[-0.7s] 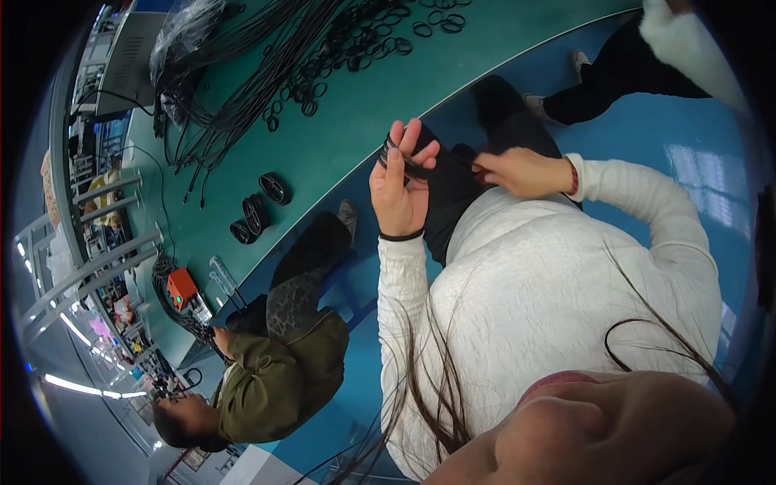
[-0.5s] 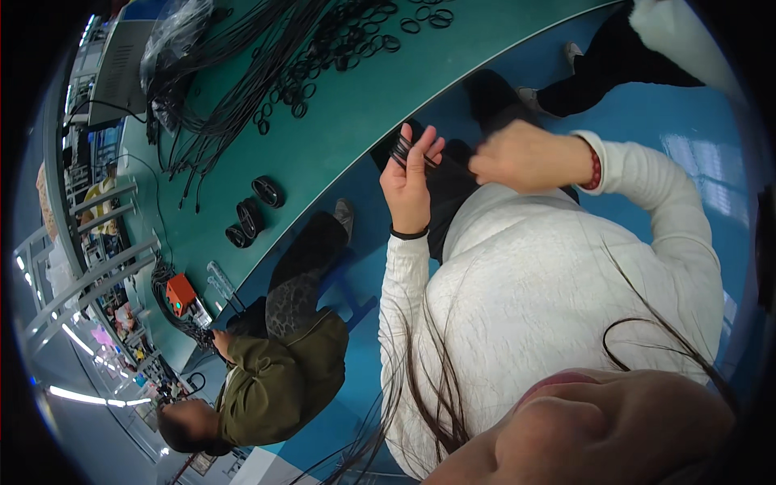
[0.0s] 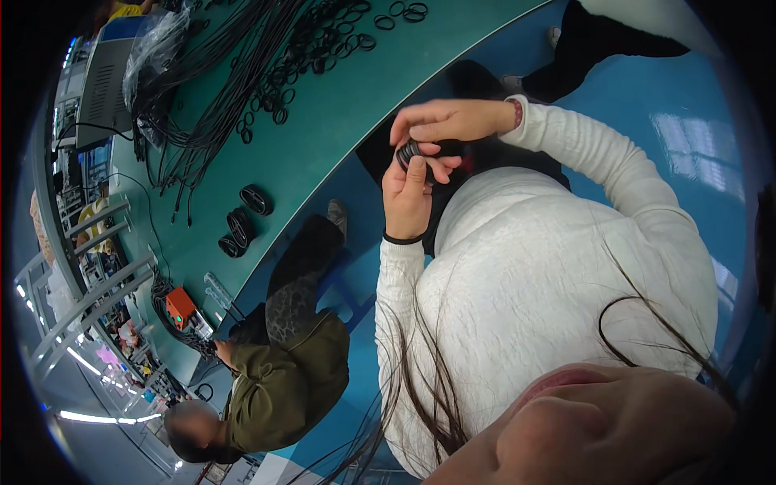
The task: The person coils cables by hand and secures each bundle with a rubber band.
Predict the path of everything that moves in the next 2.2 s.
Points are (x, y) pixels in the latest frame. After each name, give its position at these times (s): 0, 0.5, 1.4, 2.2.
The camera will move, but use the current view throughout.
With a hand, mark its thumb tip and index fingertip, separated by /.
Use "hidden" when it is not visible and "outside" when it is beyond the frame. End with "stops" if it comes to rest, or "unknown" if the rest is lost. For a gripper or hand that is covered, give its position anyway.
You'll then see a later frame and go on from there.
black coiled cable: (410, 155) (418, 137) (421, 138) (360, 97)
left hand: (416, 157)/(438, 152) (441, 152)/(442, 140) (437, 177)/(451, 150) (378, 103)/(398, 109)
right hand: (413, 142)/(397, 143) (397, 152)/(410, 155) (406, 156)/(411, 150) (424, 60)/(424, 61)

